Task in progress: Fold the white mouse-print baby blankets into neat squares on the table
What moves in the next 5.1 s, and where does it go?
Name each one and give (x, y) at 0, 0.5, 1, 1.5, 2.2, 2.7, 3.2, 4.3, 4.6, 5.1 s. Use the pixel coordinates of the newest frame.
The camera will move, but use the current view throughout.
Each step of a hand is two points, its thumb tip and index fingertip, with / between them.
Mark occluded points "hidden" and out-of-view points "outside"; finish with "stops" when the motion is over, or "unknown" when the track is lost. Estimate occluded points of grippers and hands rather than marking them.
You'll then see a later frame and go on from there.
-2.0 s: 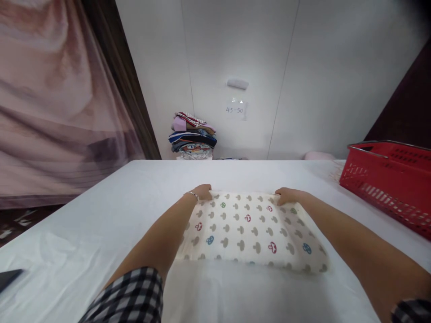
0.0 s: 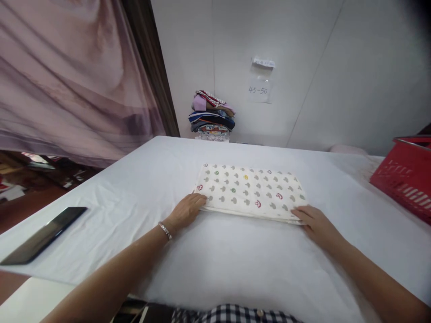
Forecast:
white patterned baby blanket: (248, 191) (251, 194) (252, 195) (248, 195) (243, 196) (244, 197) (244, 195) (238, 191) stops
left hand: (198, 205)/(206, 205) (184, 207)/(187, 207) (189, 208)/(193, 209) (197, 209)/(195, 217) (189, 203)/(187, 208) (187, 203)/(187, 202) (186, 206)/(184, 210) (188, 200)/(186, 194) stops
right hand: (306, 221)/(291, 213) (278, 218)/(269, 217) (205, 214)/(204, 206) (207, 196)/(208, 201) (194, 208)/(193, 208) (198, 190)/(203, 198) (192, 204)/(193, 209) (286, 222)/(280, 209) (321, 214)/(317, 211) (304, 200)/(306, 201)

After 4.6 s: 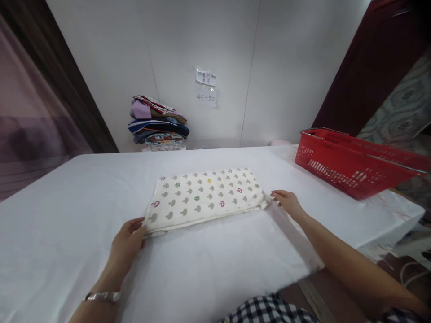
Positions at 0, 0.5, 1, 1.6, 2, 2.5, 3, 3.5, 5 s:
white patterned baby blanket: (206, 197) (207, 197) (206, 197) (207, 196) (207, 197) (208, 197) (211, 199) (214, 197) (216, 197)
right hand: (274, 195)/(271, 194) (261, 188)/(262, 189) (259, 188)/(262, 189) (262, 195)/(266, 186) (264, 199)/(270, 193) (264, 196)/(268, 197) (266, 198)/(268, 195) (249, 215)/(241, 212) (240, 214)/(234, 213)

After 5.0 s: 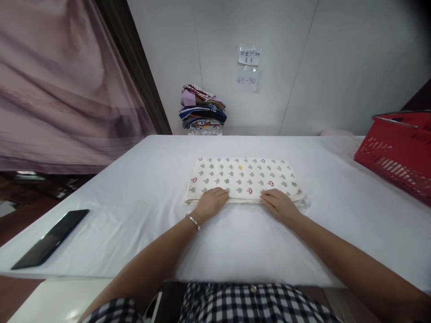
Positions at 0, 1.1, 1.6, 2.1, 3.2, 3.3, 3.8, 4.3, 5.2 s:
left hand: (228, 198)/(230, 196) (221, 197)/(228, 192) (219, 194)/(228, 189) (219, 183)/(226, 181) (216, 190)/(226, 187) (216, 193)/(227, 190) (196, 193)/(207, 187) (187, 202)/(199, 191) (190, 177)/(182, 174)
right hand: (266, 201)/(260, 199) (279, 201)/(268, 194) (275, 199)/(268, 194) (279, 185)/(272, 183) (281, 195)/(268, 192) (280, 196)/(267, 193) (298, 199)/(286, 188) (300, 203)/(288, 193) (292, 189)/(295, 181)

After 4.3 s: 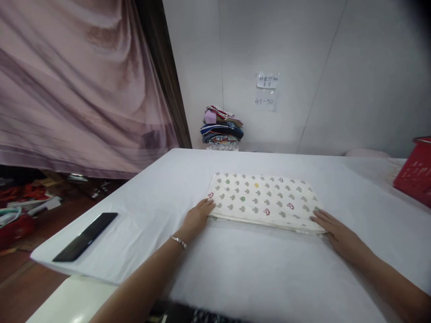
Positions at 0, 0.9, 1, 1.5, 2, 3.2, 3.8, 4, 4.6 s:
white patterned baby blanket: (262, 199) (257, 200) (255, 205) (255, 216) (255, 213) (251, 211) stops
left hand: (203, 216)/(215, 205) (208, 191)/(201, 187) (203, 192)/(195, 188) (189, 193)/(193, 199) (188, 196)/(190, 198) (189, 200)/(186, 198) (190, 200)/(187, 198) (189, 200)/(186, 197) (190, 200)/(191, 201)
right hand: (327, 232)/(311, 219) (316, 215)/(320, 206) (314, 228)/(316, 212) (310, 245)/(304, 229) (220, 218)/(214, 215) (193, 204)/(193, 205) (192, 205)/(193, 205) (195, 202)/(197, 202) (195, 201)/(198, 201)

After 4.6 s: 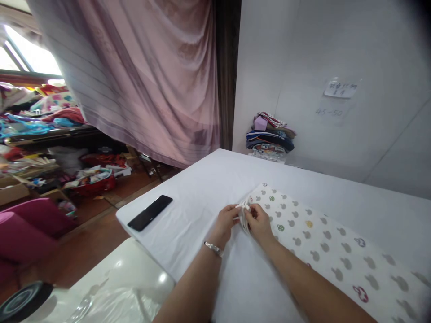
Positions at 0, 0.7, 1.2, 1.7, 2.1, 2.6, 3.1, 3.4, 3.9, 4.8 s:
white patterned baby blanket: (318, 249) (319, 246) (323, 248) (321, 247) (317, 247) (299, 241) (291, 233) (304, 235) (302, 232) (299, 227)
left hand: (242, 208)/(241, 208) (241, 206)/(240, 208) (241, 207)/(241, 208) (245, 211)/(242, 207) (235, 212)/(235, 211) (235, 212)/(235, 211) (229, 209)/(229, 208) (230, 208)/(229, 206) (230, 207)/(229, 205) (231, 205)/(228, 202)
right hand: (245, 210)/(247, 211) (248, 210)/(250, 209) (245, 213)/(245, 212) (243, 214)/(242, 210) (250, 209)/(245, 206) (281, 195)/(285, 197) (282, 191)/(286, 194) (345, 224)/(347, 230) (372, 236)/(378, 238) outside/(429, 322)

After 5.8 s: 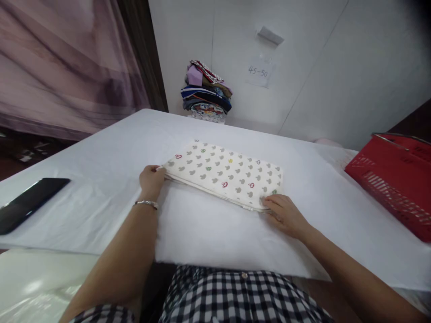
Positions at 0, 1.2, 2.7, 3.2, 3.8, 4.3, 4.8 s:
right hand: (268, 213)/(261, 205) (259, 211)/(257, 210) (259, 207)/(254, 207) (260, 209)/(255, 209) (258, 207)/(253, 208) stops

